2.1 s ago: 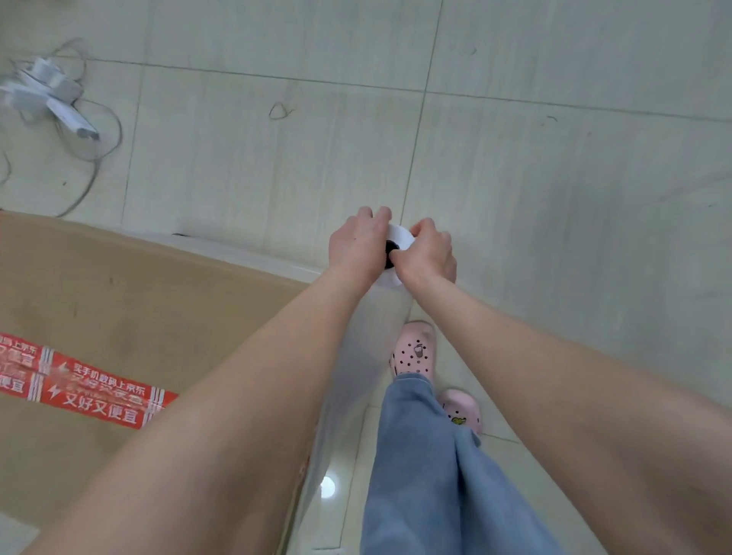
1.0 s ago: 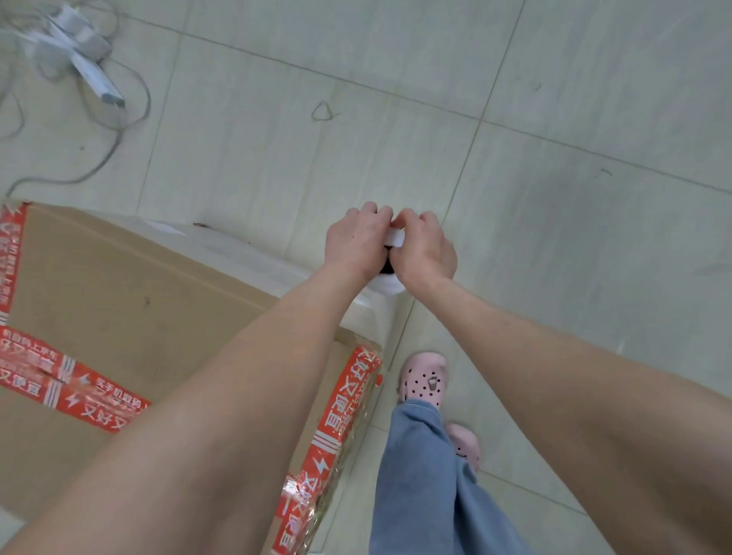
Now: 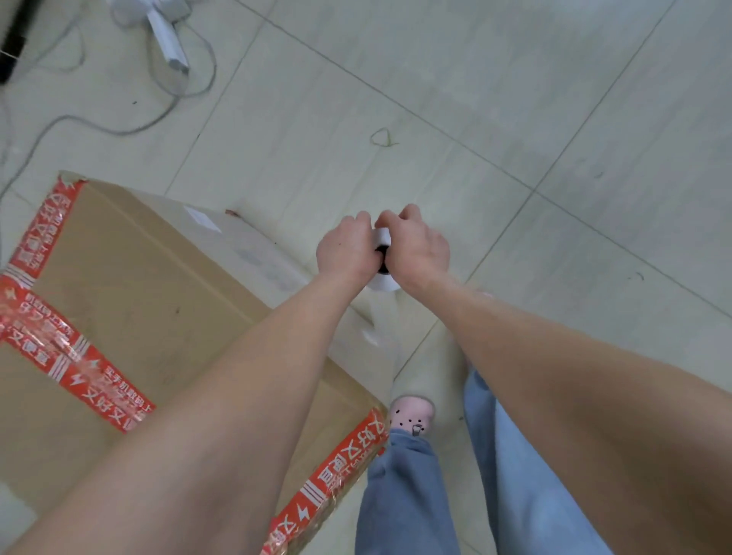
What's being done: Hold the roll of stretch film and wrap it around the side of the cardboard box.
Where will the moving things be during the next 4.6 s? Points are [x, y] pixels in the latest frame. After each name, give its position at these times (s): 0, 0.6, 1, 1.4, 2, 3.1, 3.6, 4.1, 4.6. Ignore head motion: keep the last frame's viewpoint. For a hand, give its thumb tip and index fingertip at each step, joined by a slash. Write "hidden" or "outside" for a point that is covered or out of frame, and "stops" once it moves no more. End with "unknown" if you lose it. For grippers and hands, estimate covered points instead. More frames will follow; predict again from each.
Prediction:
white roll of stretch film: [383, 259] [362, 233] [305, 224] [306, 200] [265, 181] [217, 141] [184, 141] [175, 129] [142, 119]
left hand: [370, 242]/[361, 232] [346, 215]/[341, 204] [283, 217]/[273, 204] [291, 191]/[279, 189] [248, 175]/[240, 176] [196, 139]/[186, 130] [167, 141]/[159, 145] [152, 124]/[142, 114] [116, 126]/[106, 122]
right hand: [392, 243]/[381, 227] [365, 218]/[359, 206] [313, 214]/[324, 187] [302, 184]/[288, 173] [266, 161]/[253, 149] [220, 125]/[209, 109] [176, 126]/[155, 119] [167, 115]/[159, 106] [140, 107]/[145, 93]

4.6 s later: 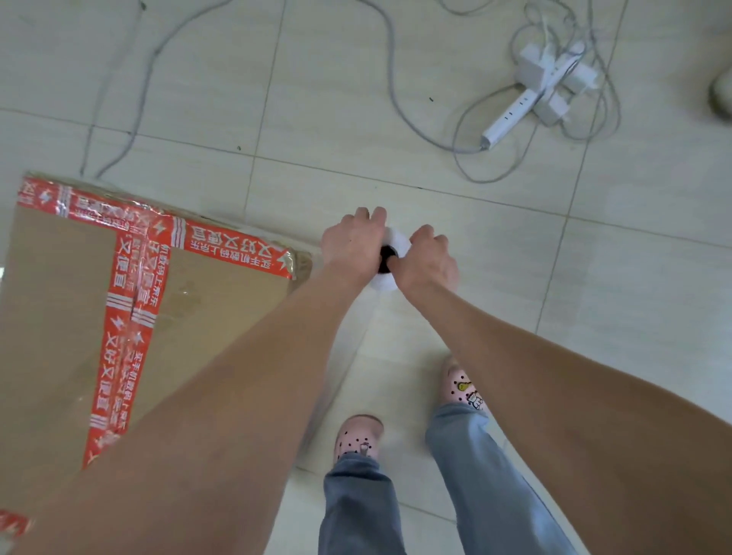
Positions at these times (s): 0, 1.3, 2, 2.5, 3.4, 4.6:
white roll of stretch film: [387, 259] [291, 178] [281, 156] [269, 138] [220, 128] [136, 132]
left hand: [368, 242]/[370, 219] [279, 167]/[271, 162] [268, 149]/[257, 148] [250, 129]/[242, 119] [199, 126]/[196, 121] [126, 140]/[116, 149]
right hand: [396, 258]/[416, 242] [291, 159]/[280, 146] [280, 143]/[271, 129] [271, 123]/[270, 110] [217, 114]/[213, 109] [129, 113]/[114, 114]

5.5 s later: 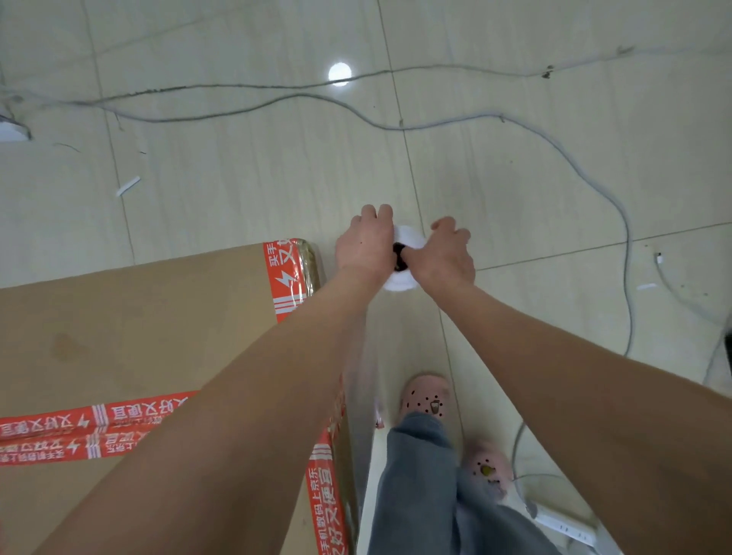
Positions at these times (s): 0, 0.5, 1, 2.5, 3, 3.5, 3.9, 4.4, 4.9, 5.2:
white roll of stretch film: [399, 257] [390, 235] [357, 216] [298, 169] [265, 167] [231, 164] [194, 173] [178, 178] [153, 164] [131, 164]
left hand: [385, 243]/[382, 219] [378, 213]/[376, 201] [341, 204]/[331, 184] [279, 170]/[267, 167] [245, 164]/[238, 160] [215, 168]/[199, 162] [181, 176]/[167, 183] [160, 177]/[152, 175] [136, 168]/[124, 171] [116, 169]/[110, 177]
right hand: [408, 249]/[433, 228] [394, 210]/[394, 203] [361, 211]/[374, 189] [295, 147]/[281, 137] [258, 143]/[249, 139] [231, 149]/[228, 136] [190, 157]/[181, 142] [161, 159]/[155, 157] [146, 148]/[141, 143] [114, 147]/[102, 153]

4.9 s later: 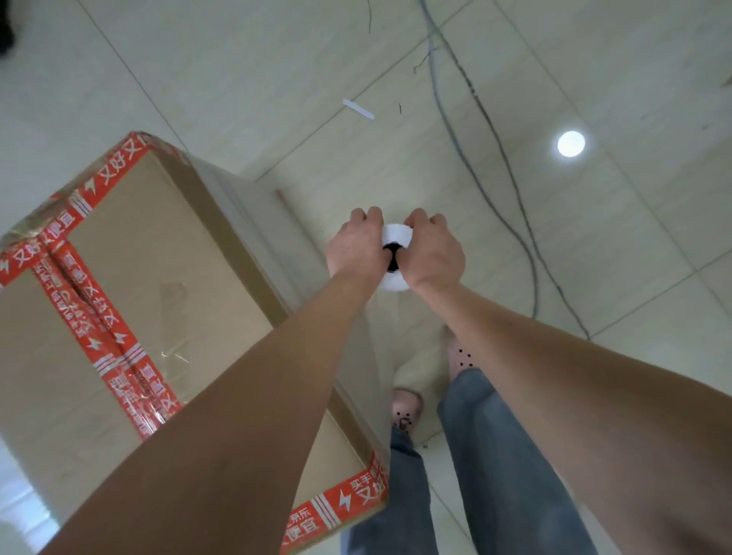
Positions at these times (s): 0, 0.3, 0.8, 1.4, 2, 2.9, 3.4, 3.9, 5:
white roll of stretch film: [393, 256] [384, 236] [368, 218] [341, 214] [294, 184] [255, 151] [239, 132] [232, 133] [156, 103]
left hand: [382, 244]/[372, 225] [372, 225]/[359, 214] [350, 206]/[349, 187] [325, 207]/[319, 186] [274, 175]/[261, 170] [231, 144]/[219, 126] [218, 117]/[206, 114] [205, 111]/[207, 96] [136, 106]/[125, 105]
right hand: [407, 246]/[410, 227] [393, 219]/[381, 196] [373, 208]/[381, 193] [345, 203]/[354, 189] [299, 165]/[287, 147] [253, 133]/[258, 109] [234, 111]/[221, 100] [227, 116]/[232, 105] [152, 78]/[134, 76]

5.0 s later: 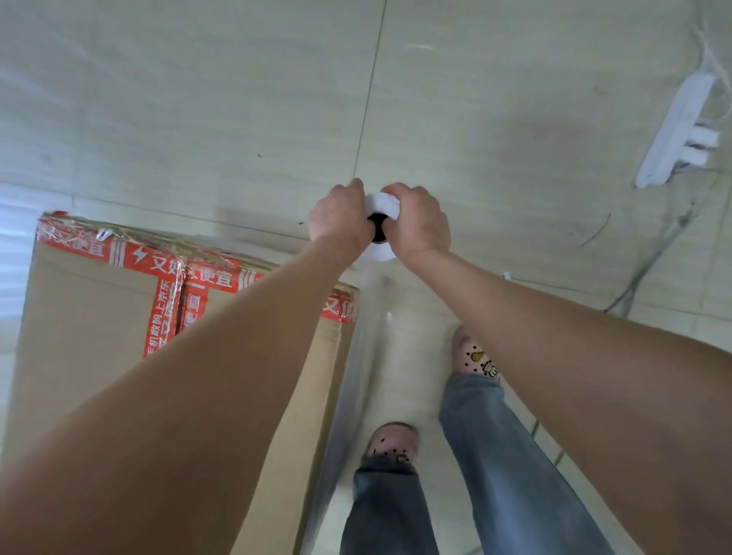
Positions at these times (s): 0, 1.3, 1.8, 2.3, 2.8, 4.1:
white roll of stretch film: [379, 227] [322, 195] [268, 176] [240, 161] [251, 152] [183, 139]
left hand: [362, 217]/[354, 200] [303, 180]/[300, 168] [255, 176]/[234, 186] [229, 159]/[213, 158] [229, 142]/[221, 135] [161, 138]/[153, 133]
right hand: [397, 215]/[384, 187] [330, 177]/[324, 164] [277, 168]/[282, 144] [242, 137]/[221, 127] [250, 127]/[238, 123] [173, 124]/[173, 118]

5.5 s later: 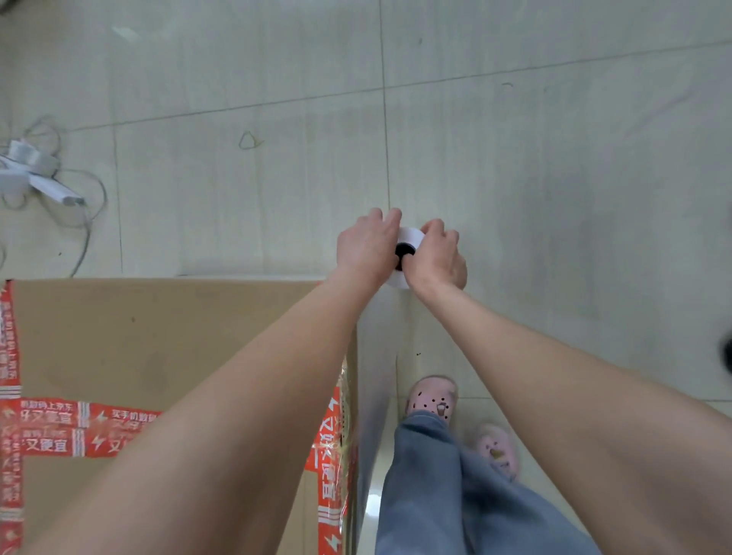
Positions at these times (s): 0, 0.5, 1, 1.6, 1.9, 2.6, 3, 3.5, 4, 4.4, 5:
white roll of stretch film: [404, 256] [371, 233] [351, 226] [311, 208] [293, 206] [243, 208] [214, 220] [179, 221] [155, 214] [144, 216] [117, 208]
left hand: [391, 246]/[388, 220] [359, 215]/[348, 206] [336, 210]/[333, 195] [297, 205]/[287, 190] [270, 197]/[268, 190] [222, 201]/[217, 198] [192, 225]/[180, 225] [168, 227]/[159, 230] [136, 215]/[130, 212] [126, 227]/[121, 224] [96, 217]/[96, 214]
right hand: [417, 251]/[427, 233] [379, 210]/[366, 195] [354, 219]/[360, 203] [307, 198]/[310, 179] [292, 194]/[289, 179] [238, 188]/[229, 186] [214, 213]/[218, 195] [167, 205]/[147, 203] [143, 198]/[134, 201] [137, 206]/[141, 200] [109, 199]/[108, 195]

